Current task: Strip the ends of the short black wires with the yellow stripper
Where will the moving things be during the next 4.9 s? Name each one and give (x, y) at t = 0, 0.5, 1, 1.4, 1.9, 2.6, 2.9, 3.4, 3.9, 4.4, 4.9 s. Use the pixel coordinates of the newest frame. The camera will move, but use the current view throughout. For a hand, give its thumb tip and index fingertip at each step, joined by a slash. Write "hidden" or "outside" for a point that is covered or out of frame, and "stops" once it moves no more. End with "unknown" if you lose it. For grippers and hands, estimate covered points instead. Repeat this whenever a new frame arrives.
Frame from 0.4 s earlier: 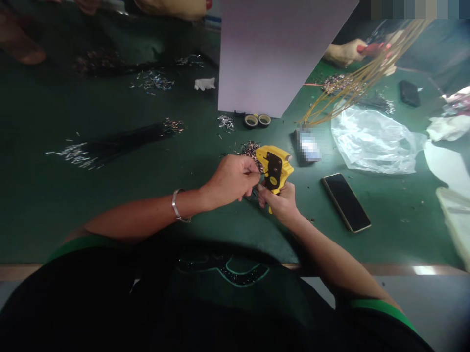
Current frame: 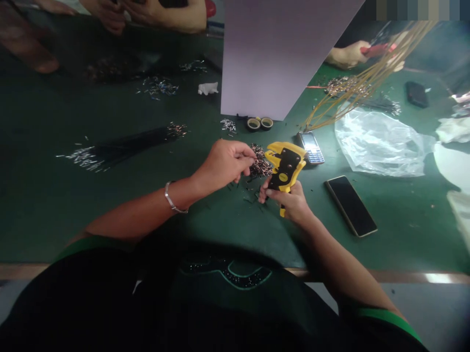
yellow and black wire stripper: (286, 168) (280, 174) (278, 175) (277, 176) (273, 180) (284, 171) (289, 170) stops
short black wire: (256, 159) (256, 157) (256, 159) (255, 160) (248, 158) (247, 154) (252, 156) (257, 160) (260, 172) (261, 172) (254, 157)
left hand: (253, 161)/(256, 163) (250, 158)/(254, 161) (249, 159)/(255, 162) (249, 158)/(254, 163) (245, 157)/(247, 159) (245, 153)/(246, 156) (248, 157)/(250, 159) (256, 161)/(256, 159) (257, 171)/(259, 172) (259, 172)/(260, 174) (253, 158)/(252, 158)
right hand: (265, 192)/(267, 189) (263, 201)/(260, 194) (260, 201)/(259, 197) (259, 201)/(261, 200) (254, 200)/(259, 201) (262, 195)/(263, 191) (264, 193)/(264, 186) stops

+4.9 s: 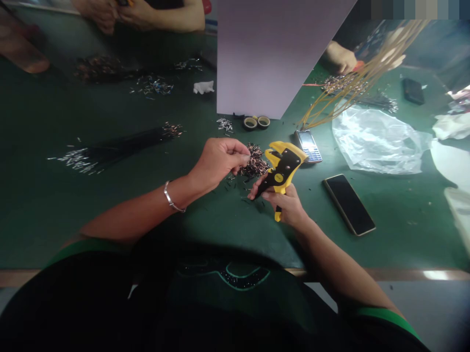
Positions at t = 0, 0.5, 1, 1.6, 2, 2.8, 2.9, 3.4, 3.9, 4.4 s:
yellow and black wire stripper: (283, 169) (279, 171) (279, 171) (283, 169) (282, 170) (280, 171) (279, 172) (278, 172) (274, 172) (274, 170)
short black wire: (250, 157) (251, 157) (250, 156) (258, 170) (261, 175) (262, 178) (261, 179) (260, 178) (258, 177) (256, 176)
left hand: (249, 159)/(249, 159) (252, 158)/(248, 158) (253, 158)/(248, 158) (257, 170)/(256, 170) (258, 175)/(259, 177) (257, 179)/(259, 180) (257, 179)/(259, 180) (258, 179)/(259, 181) (255, 180)/(257, 179) (255, 177)/(254, 177)
right hand: (262, 196)/(261, 186) (261, 202)/(256, 191) (262, 202)/(257, 192) (264, 199)/(259, 189) (262, 199)/(258, 189) (258, 191)/(261, 192) (258, 190)/(262, 193) (257, 189)/(263, 200) stops

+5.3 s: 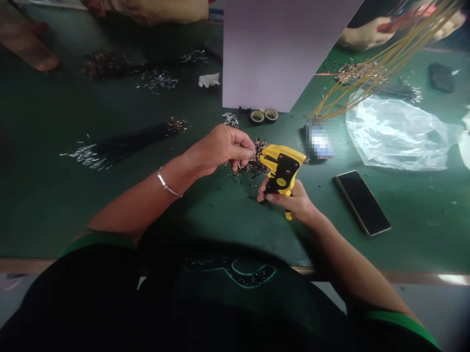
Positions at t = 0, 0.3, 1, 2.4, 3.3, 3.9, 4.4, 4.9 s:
yellow and black wire stripper: (283, 171) (284, 171) (281, 174) (272, 180) (290, 168) (294, 163) (305, 163) (302, 161)
short black wire: (256, 154) (256, 154) (257, 157) (252, 158) (251, 155) (257, 162) (263, 181) (258, 180)
left hand: (261, 157)/(254, 157) (261, 156)/(253, 157) (260, 160)/(254, 161) (255, 160)/(251, 159) (256, 158)/(250, 157) (256, 166)/(257, 164) (259, 182)/(262, 181) (255, 182)/(259, 184)
right hand: (265, 197)/(264, 191) (264, 198)/(263, 194) (264, 202)/(261, 195) (255, 202)/(262, 204) (266, 195)/(267, 190) (273, 188)/(270, 182) (276, 187)/(278, 176) (275, 188)/(279, 179)

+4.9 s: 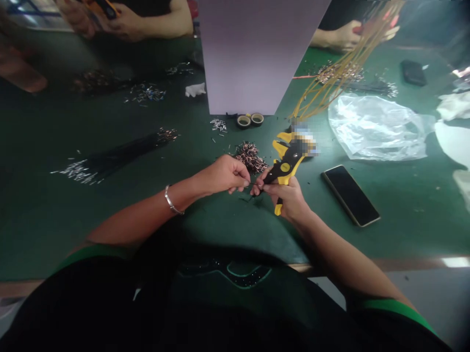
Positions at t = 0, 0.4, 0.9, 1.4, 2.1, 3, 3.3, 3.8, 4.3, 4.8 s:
yellow and black wire stripper: (289, 161) (295, 160) (278, 165) (268, 168) (276, 165) (272, 169) (272, 170) (269, 171) (266, 170) (276, 166)
short black wire: (250, 183) (249, 168) (246, 156) (250, 160) (254, 170) (257, 177) (257, 178) (257, 179) (256, 178) (242, 156)
left hand: (248, 185)/(251, 186) (247, 168)/(247, 168) (245, 156)/(243, 158) (247, 158)/(244, 163) (251, 170)/(250, 174) (251, 181)/(253, 182) (253, 180)/(254, 183) (253, 182)/(255, 185) (254, 179)/(254, 182) (243, 158)/(242, 157)
right hand: (265, 189)/(269, 180) (268, 188)/(271, 177) (256, 192)/(257, 182) (249, 195)/(250, 183) (256, 193)/(255, 183) (253, 193)/(255, 193) (253, 193)/(256, 192) (252, 192)/(258, 194) (251, 188)/(259, 196) (259, 191)/(260, 188)

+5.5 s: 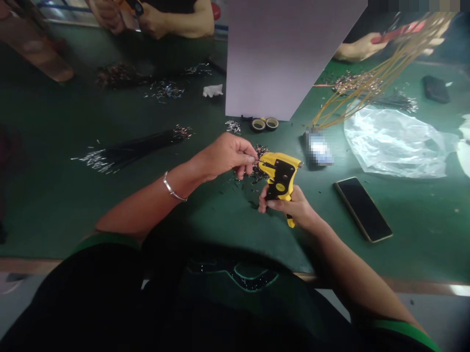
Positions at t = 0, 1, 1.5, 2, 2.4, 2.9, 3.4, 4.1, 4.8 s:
yellow and black wire stripper: (281, 178) (280, 180) (277, 183) (277, 183) (274, 182) (272, 183) (293, 175) (305, 168) (300, 169)
short black wire: (258, 160) (257, 163) (256, 164) (255, 164) (254, 163) (255, 162) (256, 163) (270, 185) (269, 188)
left hand: (259, 163)/(257, 165) (261, 167)/(259, 169) (258, 168)/(258, 170) (255, 167)/(258, 167) (256, 166)/(258, 166) (252, 166)/(255, 167) (255, 164)/(257, 165) (270, 186)/(271, 186) (266, 190)/(269, 194)
right hand: (266, 204)/(263, 197) (264, 205)/(263, 200) (261, 206)/(263, 204) (260, 205)/(263, 205) (259, 205)/(264, 206) (257, 204)/(261, 202) (269, 199)/(269, 193) (276, 194)/(277, 186) (275, 196)/(277, 190)

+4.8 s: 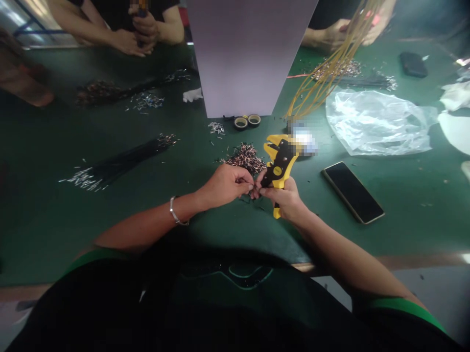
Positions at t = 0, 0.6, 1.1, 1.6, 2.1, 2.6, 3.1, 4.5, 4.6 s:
yellow and black wire stripper: (281, 163) (278, 162) (269, 164) (263, 164) (263, 167) (267, 166) (267, 166) (261, 172) (262, 171)
short black wire: (254, 186) (239, 158) (239, 157) (242, 158) (243, 157) (251, 171) (253, 173) stops
left hand: (252, 187)/(255, 192) (238, 158)/(240, 161) (238, 157)/(237, 163) (242, 156)/(241, 164) (245, 156)/(243, 164) (254, 170)/(250, 177) (255, 175)/(252, 179) stops
right hand: (261, 193)/(262, 187) (258, 191)/(260, 181) (255, 192)/(252, 176) (255, 195)/(250, 177) (256, 196)/(251, 180) (258, 196)/(256, 186) (258, 197)/(256, 189) (252, 193)/(256, 193) (252, 193)/(256, 193)

